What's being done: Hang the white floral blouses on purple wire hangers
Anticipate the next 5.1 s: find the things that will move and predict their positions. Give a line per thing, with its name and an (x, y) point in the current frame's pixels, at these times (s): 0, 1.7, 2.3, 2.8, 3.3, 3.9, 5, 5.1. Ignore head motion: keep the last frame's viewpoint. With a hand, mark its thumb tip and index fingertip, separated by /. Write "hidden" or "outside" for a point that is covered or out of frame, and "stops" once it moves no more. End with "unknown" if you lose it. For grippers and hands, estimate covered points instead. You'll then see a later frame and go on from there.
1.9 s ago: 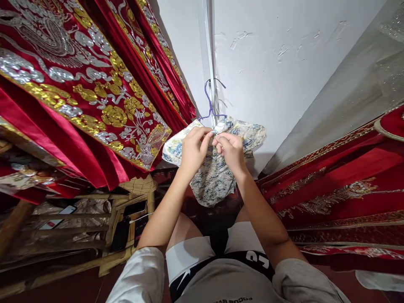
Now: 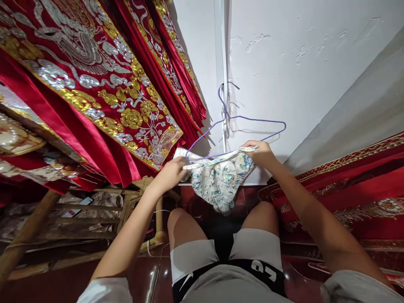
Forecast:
white floral blouse: (218, 175) (232, 162) (199, 200) (182, 203) (221, 165) (211, 166) (216, 162) (223, 158)
purple wire hanger: (230, 130) (215, 120) (182, 152) (195, 172) (243, 119) (225, 125) stops
left hand: (188, 171)/(186, 175) (201, 126)/(197, 125) (194, 122)/(202, 127) (223, 134)/(222, 138) unknown
right hand: (243, 153)/(240, 151) (299, 149)/(254, 145) (222, 184)/(211, 156) (231, 180)/(228, 153) (265, 145)/(277, 125) (232, 181)/(230, 185) (223, 187)/(222, 196) (221, 188)/(220, 197)

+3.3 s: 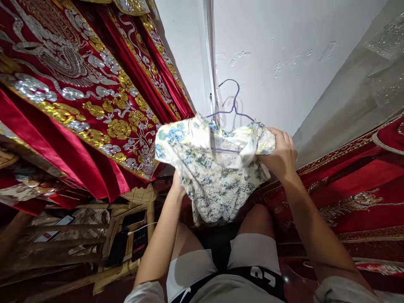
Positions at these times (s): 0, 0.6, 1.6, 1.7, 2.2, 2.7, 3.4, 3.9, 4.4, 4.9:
white floral blouse: (213, 170) (203, 171) (209, 167) (215, 163) (213, 164) (216, 165) (219, 157) (234, 184) (225, 182) (214, 176)
purple wire hanger: (232, 125) (216, 131) stops
right hand: (254, 149)/(264, 130) (225, 185)/(224, 190) (217, 192)/(216, 201) (214, 193)/(214, 202) (222, 134)/(222, 140) (219, 141)/(220, 151) (222, 176)/(223, 183) (230, 168)/(228, 177) (233, 151)/(227, 144) (244, 154)/(239, 151)

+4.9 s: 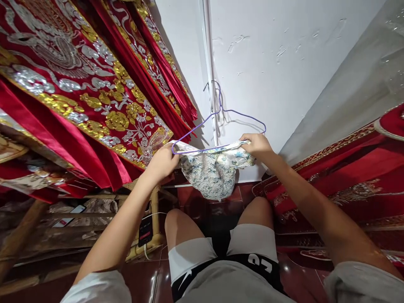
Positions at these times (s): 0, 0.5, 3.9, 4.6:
white floral blouse: (213, 168) (210, 163) (208, 164) (213, 156)
left hand: (179, 154)/(178, 158) (170, 148)/(173, 145) unknown
right hand: (243, 147)/(239, 144) (235, 150)/(236, 150) (218, 188)/(220, 198) (220, 190)/(222, 197)

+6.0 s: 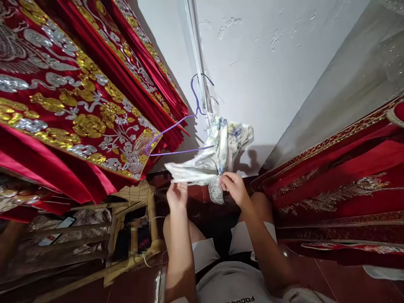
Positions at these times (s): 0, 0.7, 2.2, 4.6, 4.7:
white floral blouse: (216, 157) (213, 197) (213, 166) (204, 164) (203, 156)
purple wire hanger: (194, 130) (194, 130) (207, 122) (222, 124) (222, 111)
left hand: (172, 176)/(173, 177) (208, 183)/(212, 172) (170, 134)/(171, 134) unknown
right hand: (222, 178)/(222, 186) (207, 180)/(205, 187) (252, 140)/(249, 139) (245, 148)/(252, 126) (245, 140)/(252, 116)

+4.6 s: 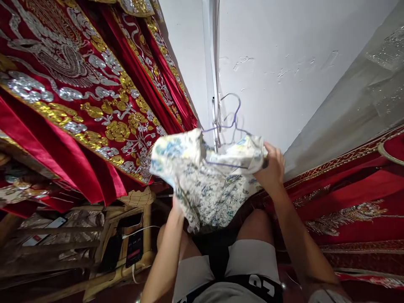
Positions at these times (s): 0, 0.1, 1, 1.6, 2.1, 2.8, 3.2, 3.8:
white floral blouse: (210, 175) (209, 167) (210, 176) (222, 168) (227, 173) (220, 172) (228, 201) (217, 194)
purple wire hanger: (231, 140) (232, 129) (216, 139) stops
right hand: (251, 164)/(258, 144) (250, 156)/(259, 135) (222, 195)/(227, 206) (224, 171)/(223, 181) (226, 152)/(224, 163) (223, 194)/(223, 205) (236, 177)/(217, 186) (223, 155)/(221, 151)

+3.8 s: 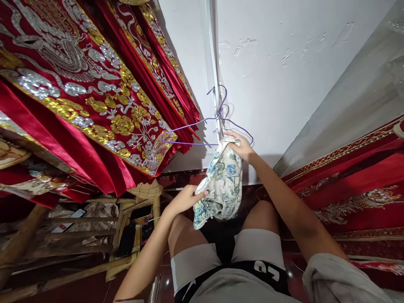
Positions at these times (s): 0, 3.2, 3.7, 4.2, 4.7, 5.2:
white floral blouse: (221, 185) (206, 182) (216, 174) (211, 169) (220, 162) (226, 162)
right hand: (227, 147)/(224, 143) (232, 196)/(229, 198) (228, 195)/(227, 201) (221, 194)/(222, 203) (224, 173)/(229, 185) (223, 139)/(223, 150)

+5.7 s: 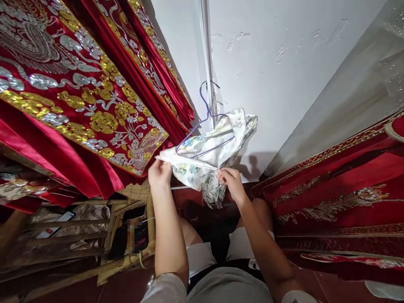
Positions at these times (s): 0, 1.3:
white floral blouse: (213, 158) (213, 186)
right hand: (218, 170)/(219, 180) (225, 142)/(221, 139)

